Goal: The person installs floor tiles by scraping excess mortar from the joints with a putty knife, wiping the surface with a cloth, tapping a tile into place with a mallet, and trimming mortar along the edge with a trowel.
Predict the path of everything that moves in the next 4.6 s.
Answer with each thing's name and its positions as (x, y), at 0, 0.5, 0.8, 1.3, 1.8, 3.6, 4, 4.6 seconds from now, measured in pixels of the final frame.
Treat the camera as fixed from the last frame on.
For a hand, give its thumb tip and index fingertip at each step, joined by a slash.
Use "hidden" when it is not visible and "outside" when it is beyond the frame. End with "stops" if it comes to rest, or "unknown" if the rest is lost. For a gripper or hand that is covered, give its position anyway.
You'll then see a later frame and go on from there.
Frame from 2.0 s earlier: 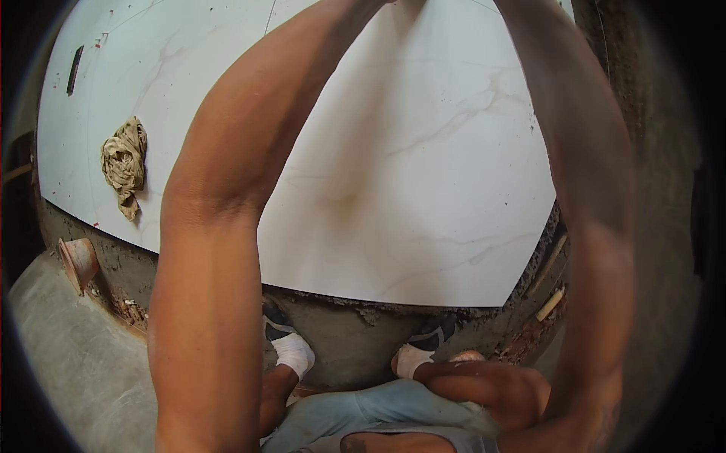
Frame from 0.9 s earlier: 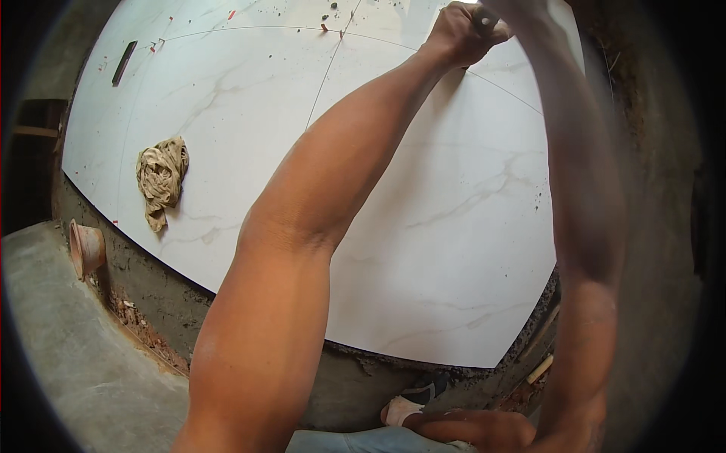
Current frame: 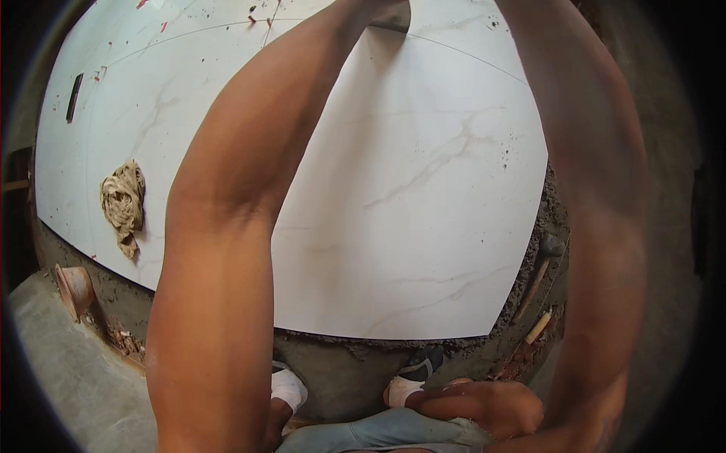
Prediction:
metal putty knife: (392, 17) (402, 15) (399, 7) (546, 67) (557, 75) (521, 76) (528, 74) (528, 71)
left hand: outside outside outside (574, 65)/(551, 68) (580, 91)/(557, 90) (557, 69)/(550, 71) (562, 70)/(553, 71) (564, 62)/(552, 64)
right hand: outside outside (589, 51)/(584, 47) (551, 239)/(551, 234) (563, 224)/(563, 220) (591, 0)/outside (606, 5)/outside outside

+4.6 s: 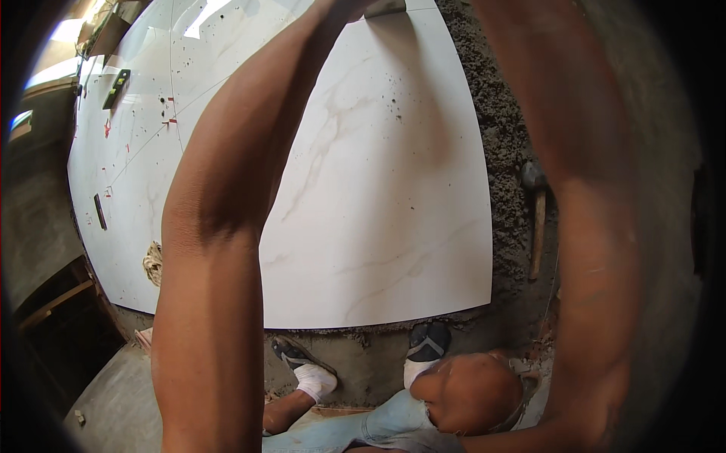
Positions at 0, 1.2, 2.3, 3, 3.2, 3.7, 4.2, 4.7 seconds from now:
metal putty knife: (386, 7) (392, 9) (407, 14) (385, 13) (387, 8) (406, 6) (388, 8) (387, 8)
right hand: outside outside (429, 299)/(426, 293) (431, 393)/(426, 389) (423, 344)/(414, 337) outside (430, 4)/(430, 5) (422, 7)/(429, 12)

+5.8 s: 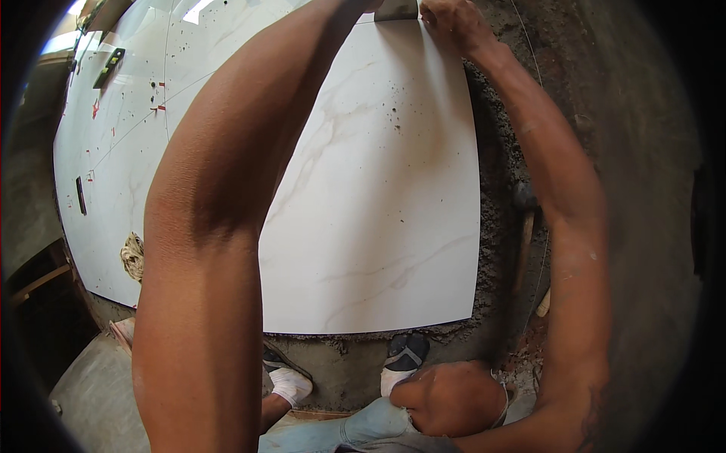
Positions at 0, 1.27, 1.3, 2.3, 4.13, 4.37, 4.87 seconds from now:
metal putty knife: (396, 10) (207, 98) (198, 129) (145, 209) (256, 36) (250, 41) (245, 39)
left hand: outside (260, 79)/(221, 86) (234, 119)/(198, 125) (169, 184)/(152, 181) (252, 78)/(223, 59) stops
right hand: (426, 13)/(431, 18) (447, 26)/(441, 7) (453, 33)/(447, 8) (124, 117)/(122, 118) (283, 33)/(281, 21) (276, 33)/(274, 23) (261, 22)/(261, 17)

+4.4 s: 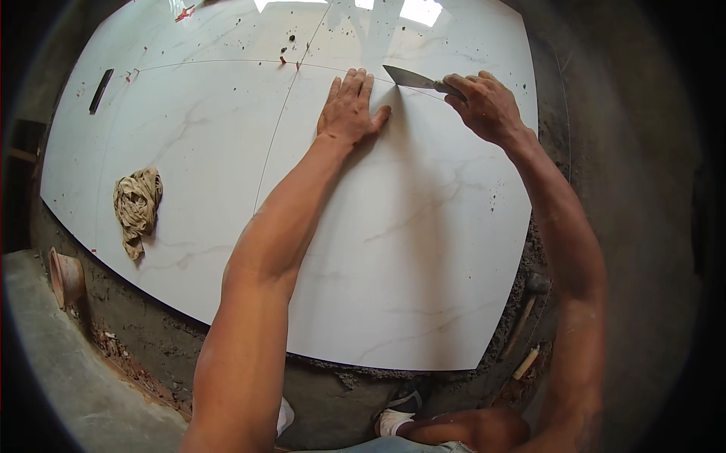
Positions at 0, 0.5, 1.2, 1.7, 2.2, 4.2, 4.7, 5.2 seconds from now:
metal putty knife: (424, 82) (420, 76) (397, 67) (343, 42) (294, 50) (297, 57) (301, 53) (318, 51)
left hand: (388, 106)/(369, 71) (388, 103)/(371, 70) (383, 72)/(386, 58) (366, 100)/(354, 82) (318, 81)/(292, 67) (307, 45)/(313, 43) stops
right hand: (451, 94)/(450, 84) (447, 77)/(445, 73) (430, 54)/(430, 54) (370, 31)/(384, 29) (323, 28)/(321, 20) outside outside (390, 64)/(375, 51)

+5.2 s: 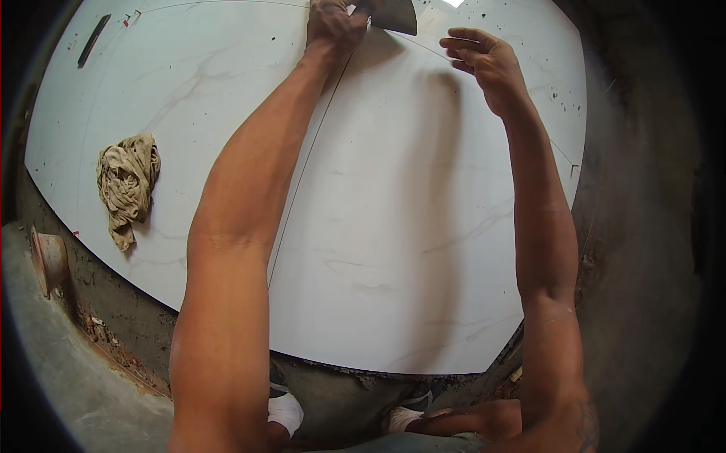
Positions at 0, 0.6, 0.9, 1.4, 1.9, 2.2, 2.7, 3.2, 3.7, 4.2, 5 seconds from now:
metal putty knife: (394, 15) (391, 14) (391, 11) (389, 7) (581, 171) (623, 266) (507, 328) (510, 353) stops
crumpled beige cloth: (127, 186) (127, 186) (127, 186) (127, 186) (127, 186) (127, 186) (127, 186) (129, 165) (286, 152) (482, 221) (354, 234)
left hand: (369, 1)/(374, 4) outside/(374, 1) (373, 2)/(375, 2) (369, 5)/outside outside (300, 57)/(290, 52) (126, 259)/(123, 253) (162, 163)/(148, 138) (257, 272)/(252, 242) (321, 130)/(334, 90) (244, 300)/(270, 289)
right hand: (464, 50)/(448, 31) (406, 29)/(403, 31) (404, 25)/(400, 29) outside unknown

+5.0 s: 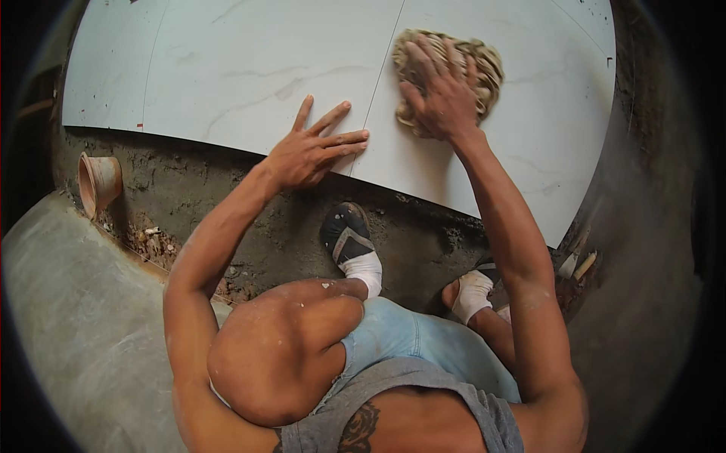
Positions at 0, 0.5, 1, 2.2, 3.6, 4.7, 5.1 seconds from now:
crumpled beige cloth: (449, 82) (484, 130) (555, 131) (557, 133) (562, 130) stops
rubber mallet with wooden handle: (597, 210) (597, 210) (597, 210) (597, 210) (601, 199) (609, 136) (620, 118)
left hand: (334, 153)/(365, 137) (339, 135)/(355, 110) outside (588, 56)/(586, 30) (589, 58)/(595, 45) (589, 57)/(594, 44) unknown
right hand: (406, 81)/(409, 43) (451, 149)/(448, 111) (535, 111)/(558, 94) (533, 111)/(555, 94) (602, 201)/(602, 206) (631, 147)/(625, 148) (632, 120)/(627, 120)

